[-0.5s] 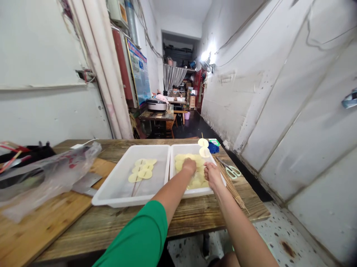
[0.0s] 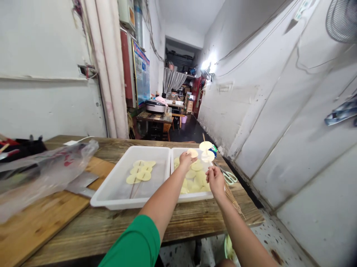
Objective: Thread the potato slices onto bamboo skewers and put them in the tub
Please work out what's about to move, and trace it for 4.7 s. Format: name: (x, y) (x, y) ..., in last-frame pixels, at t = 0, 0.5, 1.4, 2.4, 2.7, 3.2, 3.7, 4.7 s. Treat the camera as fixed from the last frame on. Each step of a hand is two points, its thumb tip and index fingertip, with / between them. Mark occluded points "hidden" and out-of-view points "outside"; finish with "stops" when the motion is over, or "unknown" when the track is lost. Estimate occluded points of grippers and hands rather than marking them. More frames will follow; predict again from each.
bamboo skewer with potato slices: (208, 156) (206, 172) (206, 171) (206, 171) (206, 170) (206, 168) (203, 165) (203, 165)
potato slice: (192, 154) (193, 151) (195, 151) (196, 151) (196, 150) (200, 152) (194, 150) (193, 151)
left hand: (193, 150)/(192, 151) (193, 150)/(191, 151) (196, 150)/(193, 152) (196, 150)/(193, 151) (196, 151)/(195, 152) (201, 152)/(198, 153) (192, 148)/(191, 150) (191, 151)/(190, 152)
right hand: (211, 168)/(209, 169) (213, 185)/(210, 187) (215, 184)/(210, 183) (216, 185)/(211, 182) (216, 185)/(210, 182) (214, 180)/(209, 179) (212, 176)/(208, 175) (212, 175)/(208, 176)

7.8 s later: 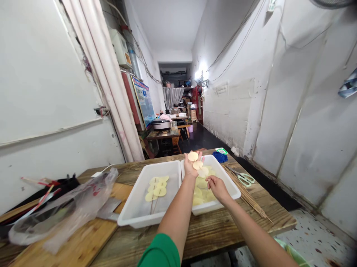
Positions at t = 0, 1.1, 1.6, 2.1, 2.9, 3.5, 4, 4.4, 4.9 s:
bamboo skewer with potato slices: (201, 171) (206, 167) (182, 178) (156, 190) stops
bamboo skewer: hidden hidden hidden hidden (241, 178) (237, 169) (231, 174) (233, 184) (230, 194)
potato slice: hidden hidden hidden hidden hidden hidden hidden (219, 185) (210, 171)

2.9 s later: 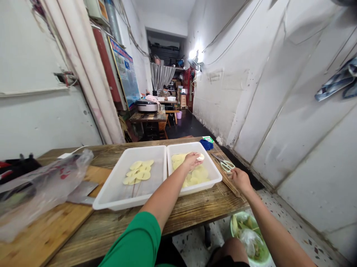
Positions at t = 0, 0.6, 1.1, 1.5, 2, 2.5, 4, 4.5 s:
bamboo skewer: (224, 165) (223, 156) (216, 161) (217, 170) (213, 179) (206, 172) (204, 169) (203, 169)
potato slice: hidden hidden hidden (204, 170) (196, 157) (196, 156) stops
left hand: (201, 154)/(199, 154) (198, 171)/(197, 168) (205, 181)/(204, 176) (204, 170)/(202, 170) (196, 154)/(196, 155) (198, 155)/(195, 155) (199, 153)/(195, 152) (199, 152)/(196, 152)
right hand: (233, 172)/(229, 174) (222, 171)/(219, 166) (224, 173)/(221, 176) (223, 185)/(222, 183) (219, 190)/(216, 187) (211, 184)/(208, 183) (207, 179)/(204, 178) (207, 179)/(203, 177)

